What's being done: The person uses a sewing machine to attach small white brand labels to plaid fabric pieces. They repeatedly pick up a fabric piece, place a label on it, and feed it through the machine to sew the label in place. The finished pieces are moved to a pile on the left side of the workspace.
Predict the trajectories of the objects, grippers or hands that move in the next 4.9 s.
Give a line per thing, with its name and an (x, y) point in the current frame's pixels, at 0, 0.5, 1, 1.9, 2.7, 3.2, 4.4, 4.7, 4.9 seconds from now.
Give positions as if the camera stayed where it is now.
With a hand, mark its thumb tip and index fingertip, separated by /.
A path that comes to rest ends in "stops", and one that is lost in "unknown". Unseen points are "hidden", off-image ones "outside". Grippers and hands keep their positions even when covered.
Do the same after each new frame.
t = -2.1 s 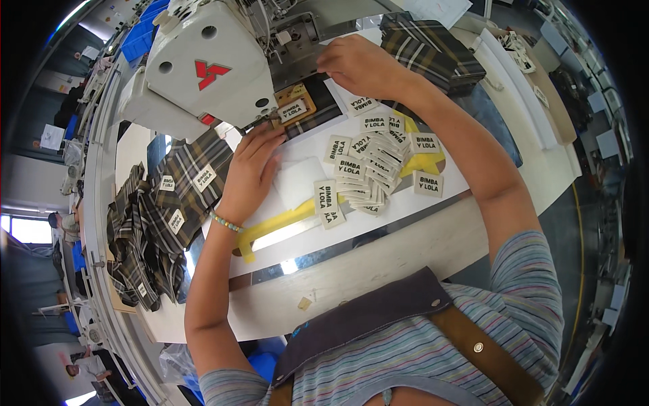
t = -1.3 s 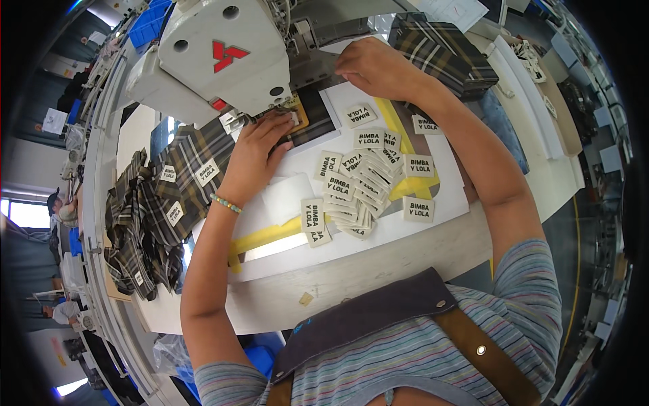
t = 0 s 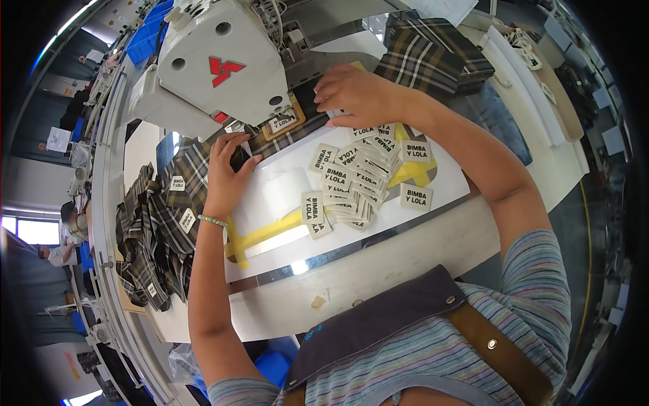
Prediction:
plaid fabric piece: (279, 127) (291, 125) (226, 157) (203, 170) (202, 175) stops
plaid fabric piece: (426, 58) (426, 58) (426, 58) (426, 58) (426, 58) (426, 58) (416, 75) stops
translucent white backing sheet: hidden hidden hidden (305, 190) (326, 115) (308, 119) stops
left hand: (257, 160)/(249, 139) (277, 151)/(266, 140) (203, 187)/(197, 188) (224, 179)/(206, 157) (335, 174)/(335, 145) (337, 177)/(327, 137) (338, 172)/(317, 126) (356, 185)/(350, 137) (358, 184)/(358, 137)
right hand: (331, 124)/(323, 111) (347, 118)/(345, 114) (329, 129)/(322, 124) (319, 176)/(331, 166) (332, 103)/(330, 100) (346, 144)/(332, 118) (395, 83)/(389, 60) (423, 50)/(426, 40) (413, 46)/(417, 39)

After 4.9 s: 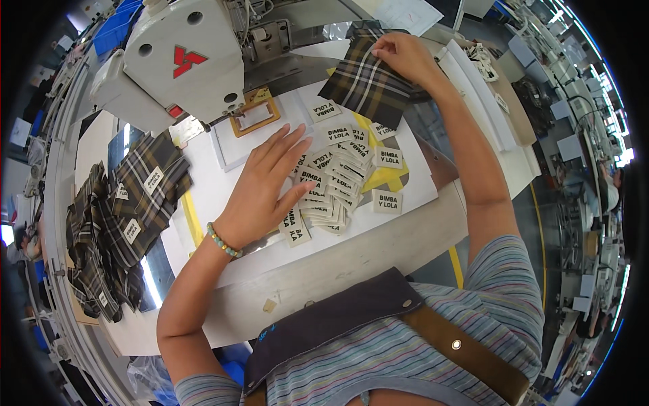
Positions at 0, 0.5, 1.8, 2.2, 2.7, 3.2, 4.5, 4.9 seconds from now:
plaid fabric piece: (370, 79) (369, 75) (263, 119) (257, 124) stops
white brand label: (298, 161) (298, 161) (298, 161) (298, 161) (298, 161) (298, 161) (295, 164) (297, 134)
left hand: (306, 186)/(308, 140) (317, 129)/(311, 88) (247, 158)/(245, 143) (243, 188)/(232, 149) (233, 186)/(231, 151) (219, 179)/(221, 155) (222, 185)/(229, 160) (230, 181)/(233, 159)
right hand: (371, 54)/(376, 48) (364, 43)/(364, 33) (305, 66)/(299, 58) (308, 148)/(296, 127) (315, 135)/(301, 121) (323, 135)/(305, 122) (299, 156)/(296, 150) (301, 125)/(307, 123)

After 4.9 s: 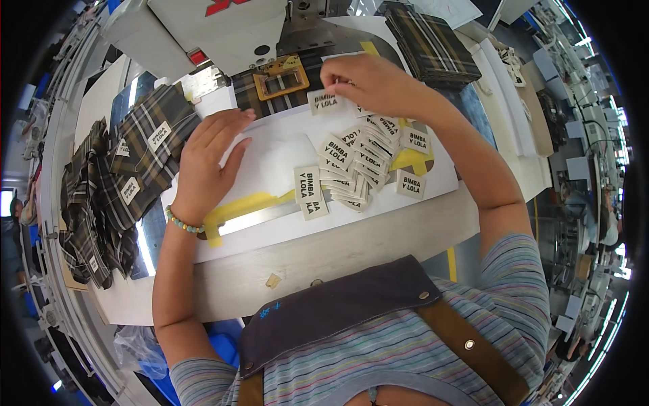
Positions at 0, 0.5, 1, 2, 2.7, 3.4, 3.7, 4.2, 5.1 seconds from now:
white brand label: (326, 101) (287, 79) (281, 81) (280, 80) (277, 83) (276, 83) (276, 84) hidden hidden
left hand: (245, 143)/(253, 118) (265, 124)/(272, 109) (266, 123)/(273, 103) (275, 127)/(275, 89) (260, 122)/(253, 93) (257, 126)/(252, 97) (257, 127)/(252, 96) (247, 126)/(244, 95) (259, 119)/(266, 91)
right hand: (330, 93)/(336, 91) (287, 71)/(289, 69) (282, 73)/(287, 70) (313, 85)/(297, 83) (301, 92)/(276, 89) (297, 89)/(275, 91) (296, 89)/(275, 91) (304, 80)/(278, 82) (367, 58)/(356, 51)

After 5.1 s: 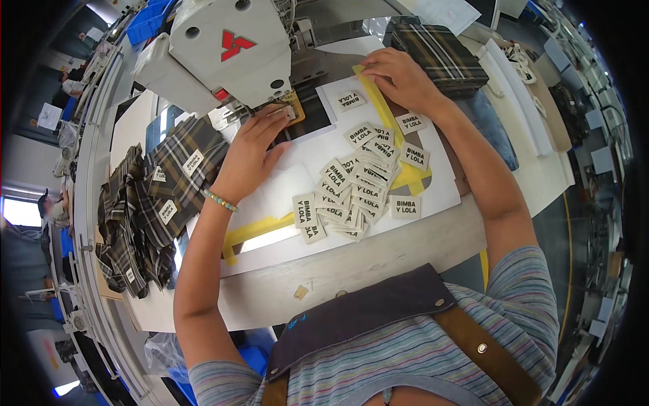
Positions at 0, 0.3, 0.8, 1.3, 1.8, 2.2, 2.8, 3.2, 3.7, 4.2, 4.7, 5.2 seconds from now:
plaid fabric piece: (287, 118) (288, 118) (288, 118) (282, 110) (277, 115) (287, 116) (269, 129) (201, 152) (192, 155) stops
white brand label: hidden hidden hidden hidden (280, 111) (280, 111) (268, 136) (202, 159) (197, 160) stops
translucent white backing sheet: hidden hidden hidden hidden hidden hidden hidden hidden (296, 180) (320, 132) (326, 107) (318, 107)
left hand: (282, 145)/(286, 120) (282, 142)/(285, 119) (281, 140)/(285, 119) (276, 132)/(281, 111) (246, 145)/(241, 127) (261, 145)/(252, 127) (237, 157)/(228, 155) (180, 181)/(171, 167) (218, 160)/(204, 134) (309, 196)/(298, 143) (308, 195)/(308, 154) (336, 177)/(327, 128)
right hand: (375, 79)/(364, 73) (374, 81)/(365, 76) (374, 81)/(366, 76) (376, 85)/(365, 79) (330, 115)/(316, 106) (327, 124)/(325, 108) (324, 136)/(327, 131) (336, 137)/(336, 127) (308, 165)/(315, 155) (324, 126)/(324, 119) (340, 92)/(338, 92) (327, 92)/(323, 84)

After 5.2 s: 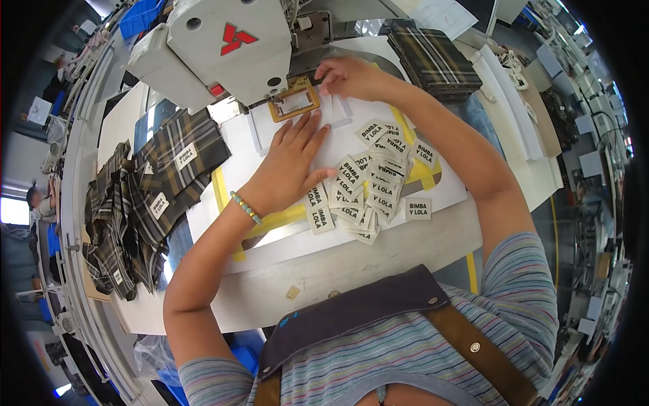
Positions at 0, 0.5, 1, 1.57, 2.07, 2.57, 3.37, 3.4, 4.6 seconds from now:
translucent white backing sheet: (316, 105) (311, 109) (311, 109) (311, 109) (311, 109) (300, 108) stops
left hand: (333, 175)/(325, 127) (336, 191)/(317, 135) (316, 172)/(287, 131) (293, 182)/(276, 143) (309, 168)/(291, 129) (308, 173)/(289, 131) (319, 160)/(298, 115) (319, 160)/(297, 115) (349, 217)/(357, 157)
right hand: (325, 90)/(321, 83) (355, 103)/(350, 99) (358, 106)/(353, 102) (359, 107)/(354, 105) (360, 110)/(354, 105) (321, 155)/(312, 123) (316, 154)/(310, 125) (316, 154)/(310, 125) (441, 79)/(440, 75)

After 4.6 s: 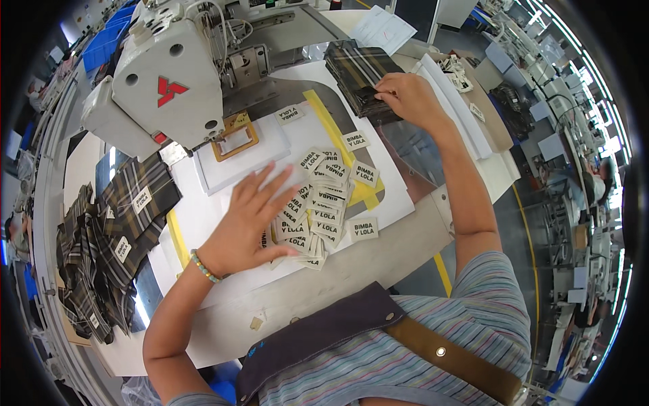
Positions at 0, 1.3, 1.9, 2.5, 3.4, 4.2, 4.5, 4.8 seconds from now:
plaid fabric piece: (367, 75) (369, 77) (365, 75) (291, 111) (240, 144) stops
left hand: (297, 247)/(297, 188) (275, 196)/(277, 179) (279, 195)/(283, 180) (276, 155)/(280, 146) (210, 203)/(212, 182) (211, 209)/(213, 190) stops
right hand: (379, 97)/(379, 92) (376, 35)/(373, 26) (365, 90)/(363, 84) (320, 136)/(311, 130) (302, 142)/(287, 133) (299, 163)/(284, 151) (302, 145)/(292, 135) (313, 119)/(308, 113)

